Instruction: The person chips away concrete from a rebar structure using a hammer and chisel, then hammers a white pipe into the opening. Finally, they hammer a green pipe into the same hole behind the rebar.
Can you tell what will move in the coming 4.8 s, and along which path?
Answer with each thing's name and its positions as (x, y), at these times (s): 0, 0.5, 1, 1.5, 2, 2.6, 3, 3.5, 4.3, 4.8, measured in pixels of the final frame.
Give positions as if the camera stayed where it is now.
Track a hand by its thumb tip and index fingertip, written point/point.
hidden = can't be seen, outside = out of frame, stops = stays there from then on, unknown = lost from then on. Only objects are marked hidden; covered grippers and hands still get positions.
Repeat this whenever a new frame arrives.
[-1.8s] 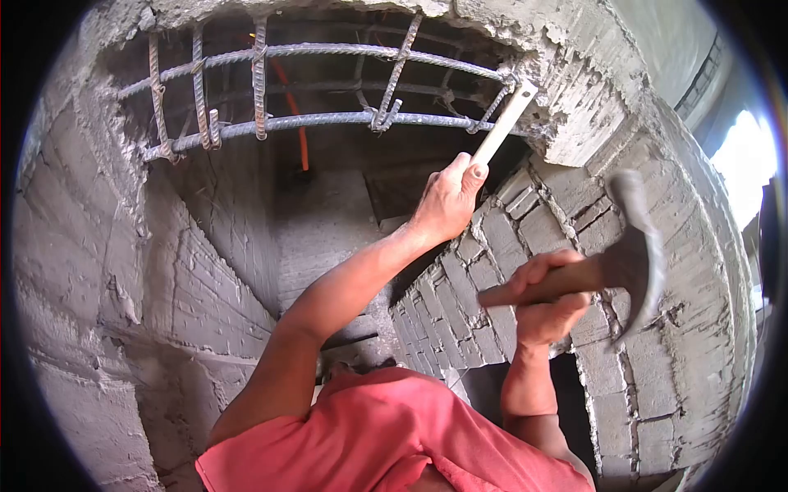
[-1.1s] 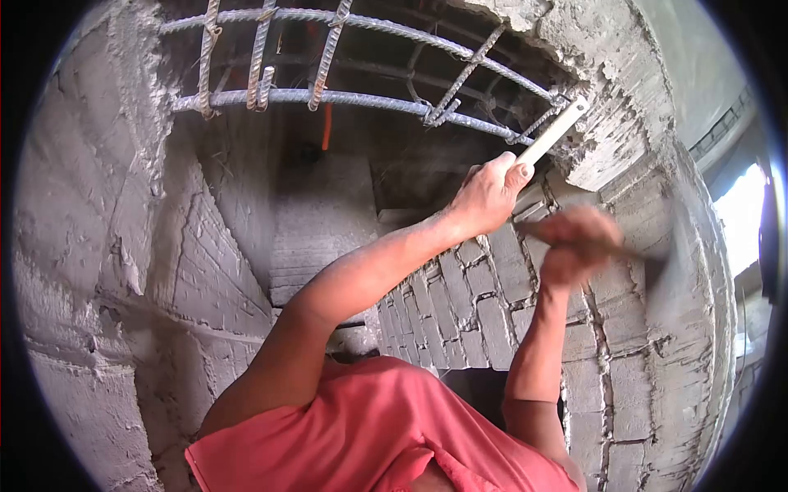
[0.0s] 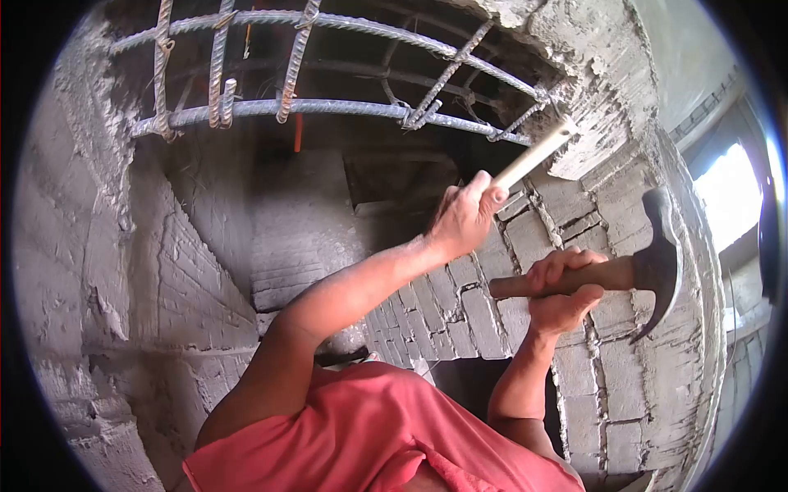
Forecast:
claw hammer with wooden handle: (618, 273) (578, 193) (576, 192) (609, 239) (567, 265) (567, 247) (601, 224) (622, 220) (608, 202) (595, 171)
white pipe-handled chisel: (527, 162) (528, 149) (520, 144) (521, 140) (506, 123) (520, 139) (528, 124) (536, 115) stops
left hand: (506, 188)/(485, 195) (507, 171)/(484, 184) (502, 164)/(482, 176) (501, 161)/(483, 173) (494, 148)/(475, 162) (510, 166)/(488, 168) (521, 151)/(509, 154) (535, 142)/(528, 152) (527, 142)/(518, 151) (536, 147)/(522, 157)
right hand: (601, 298)/(575, 257) (574, 249)/(551, 233) (570, 213)/(542, 227) (586, 260)/(552, 244) (552, 280)/(530, 255) (566, 263)/(535, 253) (593, 243)/(568, 227) (608, 248)/(591, 210) (588, 203)/(567, 191) (575, 198)/(566, 184)

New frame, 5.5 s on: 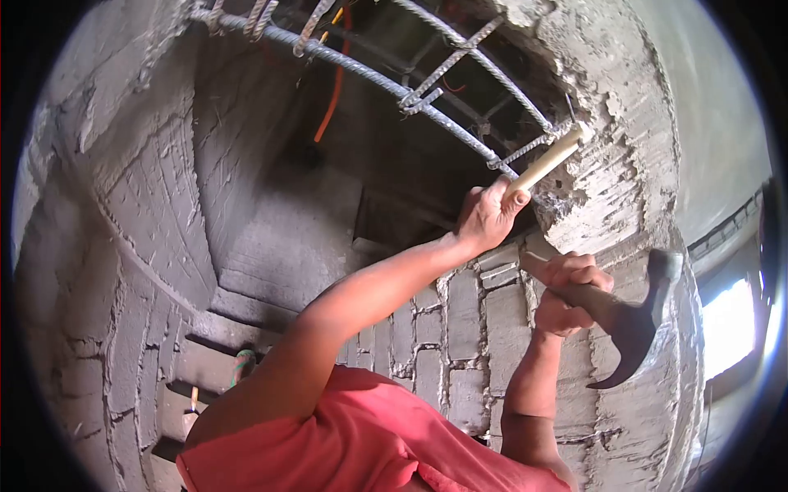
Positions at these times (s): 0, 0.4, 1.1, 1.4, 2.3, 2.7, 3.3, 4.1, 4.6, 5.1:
claw hammer with wooden handle: (612, 314) (585, 309) (574, 296) (448, 361) outside outside outside (371, 280) (406, 284) (420, 304)
white pipe-handled chisel: (544, 164) (538, 160) (521, 177) (406, 298) outside hidden hidden hidden hidden hidden
green pipe-handled chisel: hidden hidden hidden hidden outside outside (300, 485) (377, 251) (425, 142) (431, 154)
left hand: (529, 191)/(513, 194) (520, 182)/(491, 179) (497, 200)/(475, 197) (400, 315)/(390, 323) (322, 402)/(323, 397) (292, 343)/(265, 334) (299, 360)/(295, 351) (346, 261)/(345, 252) (409, 156)/(404, 153) (407, 169)/(414, 162)
right hand: (587, 331)/(578, 270) (565, 327)/(548, 274) (556, 293)/(531, 264) (431, 355)/(427, 364) outside outside (311, 489)/outside (352, 271)/(364, 274) (382, 278)/(379, 283) (400, 308)/(402, 308)

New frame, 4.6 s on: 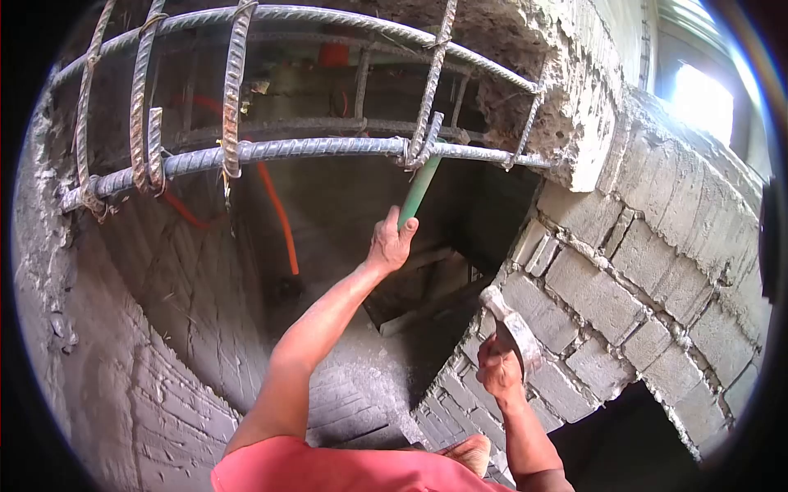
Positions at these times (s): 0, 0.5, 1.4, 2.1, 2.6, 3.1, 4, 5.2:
claw hammer with wooden handle: (507, 335) (532, 340) (576, 240) (566, 208) (565, 182) (562, 268) (456, 279) (569, 218)
green pipe-handled chisel: (416, 193) (432, 201) (469, 127) (444, 110) (480, 113) (408, 200) (401, 121) (416, 52)
left hand: (416, 219)/(402, 220) (424, 233)/(420, 222) (460, 157)/(449, 162) (448, 152)/(457, 162) (473, 159)/(476, 170) (396, 219)/(378, 214) (350, 135)/(343, 110) (385, 66)/(351, 50)
right hand: (486, 350)/(479, 356) (524, 360)/(515, 357) (562, 251)/(562, 240) (568, 215)/(585, 187) (567, 197)/(590, 160) (557, 267)/(571, 247) (464, 293)/(436, 295) (569, 217)/(578, 179)

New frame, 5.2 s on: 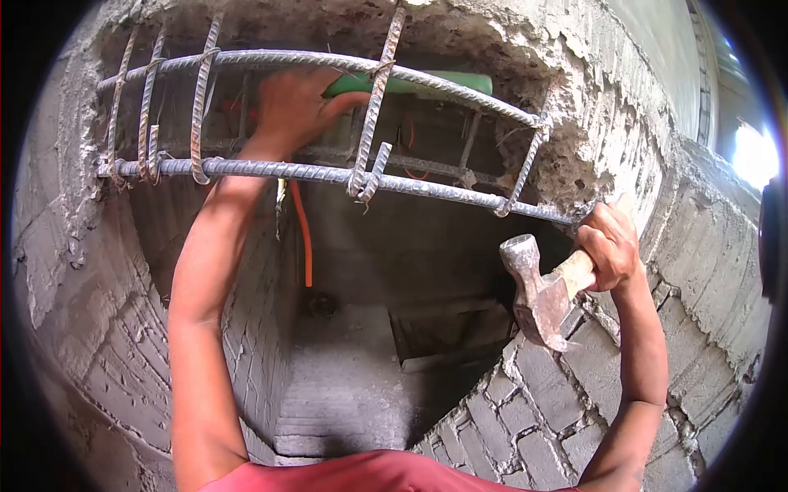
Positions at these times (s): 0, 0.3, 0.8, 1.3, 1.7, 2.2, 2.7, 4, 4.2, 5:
claw hammer with wooden handle: (561, 284) (556, 263) (542, 245) (578, 279) (582, 265) (584, 264) (560, 263) (585, 236) (566, 244) (542, 214)
green pipe-handled chisel: (400, 82) (406, 80) (416, 85) (420, 79) (419, 81) (419, 83) (419, 85) (411, 92) (401, 93) (411, 97)
left hand: (365, 97)/(338, 80) (364, 99)/(336, 87) (346, 90)/(344, 70) (350, 68)/(353, 57) (352, 65)/(339, 72) (347, 71)/(348, 64) (352, 73)/(346, 65) (369, 109)/(349, 94) (373, 108)/(345, 80) (369, 105)/(356, 87)
right hand: (561, 283)/(582, 236) (556, 269)/(579, 229) (547, 255)/(567, 212) (541, 233)/(559, 226) (560, 219)/(578, 200) (569, 234)/(591, 206) (559, 247)/(580, 207) (571, 246)/(593, 209) (562, 259)/(591, 223) (552, 229)/(584, 191)

